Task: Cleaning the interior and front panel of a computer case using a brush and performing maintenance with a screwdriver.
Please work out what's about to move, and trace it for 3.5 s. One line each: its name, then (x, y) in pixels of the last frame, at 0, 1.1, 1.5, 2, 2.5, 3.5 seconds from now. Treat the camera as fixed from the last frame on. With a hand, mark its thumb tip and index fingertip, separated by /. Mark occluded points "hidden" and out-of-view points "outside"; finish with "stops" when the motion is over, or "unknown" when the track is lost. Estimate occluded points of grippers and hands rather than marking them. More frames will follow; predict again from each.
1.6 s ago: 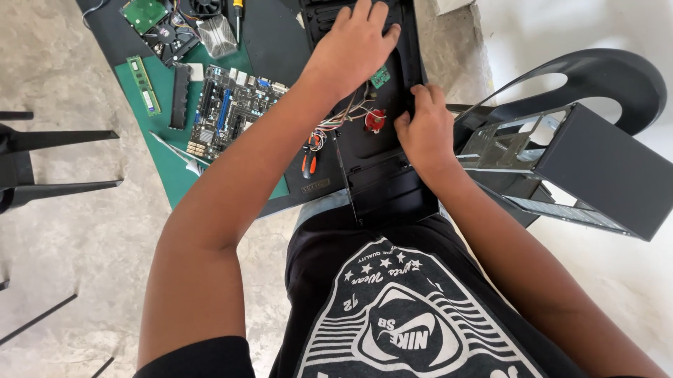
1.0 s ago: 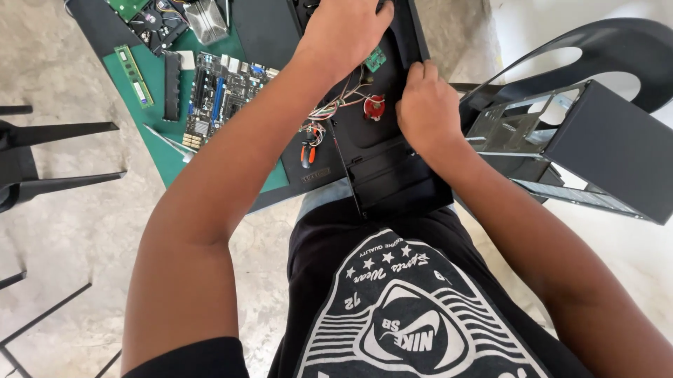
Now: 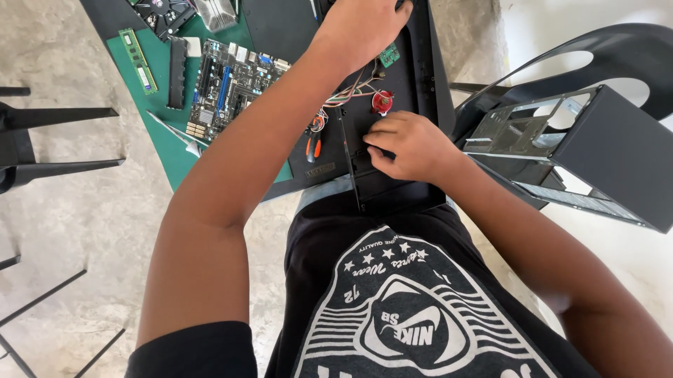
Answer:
left hand: (350, 21)/outside (353, 20)/(390, 7) (374, 16)/outside (346, 34)/(393, 8) (348, 39)/outside (378, 21)/outside
right hand: (370, 149)/(366, 142) (361, 170)/(369, 145) (358, 172)/(376, 149) (434, 96)/(432, 108) (416, 76)/(406, 78) (418, 80)/(405, 67)

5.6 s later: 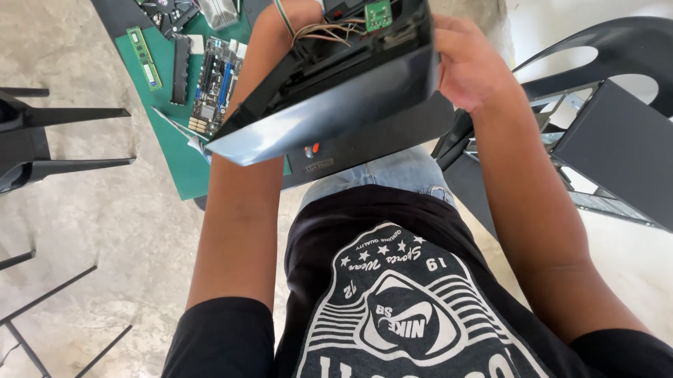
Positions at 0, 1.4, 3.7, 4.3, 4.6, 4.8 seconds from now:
black computer case front panel: (342, 68) (354, 77) (417, 103) (416, 96) (425, 84) (422, 84)
left hand: (332, 7)/(316, 5) (332, 33)/(321, 28) (356, 23)/outside (354, 12)/outside outside outside
right hand: (408, 41)/(390, 39) (425, 62)/(420, 53) outside outside outside outside

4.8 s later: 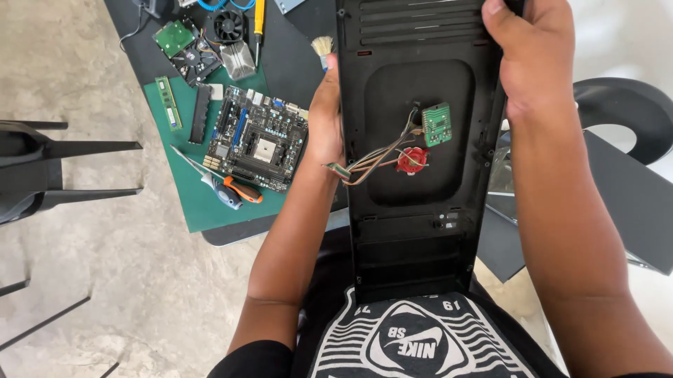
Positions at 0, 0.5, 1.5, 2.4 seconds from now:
left hand: (329, 61)/(378, 56) (326, 63)/(356, 46) (322, 55)/(353, 49) (306, 55)/(328, 75)
right hand: (487, 2)/outside outside (481, 48)/(474, 38) (492, 43)/outside

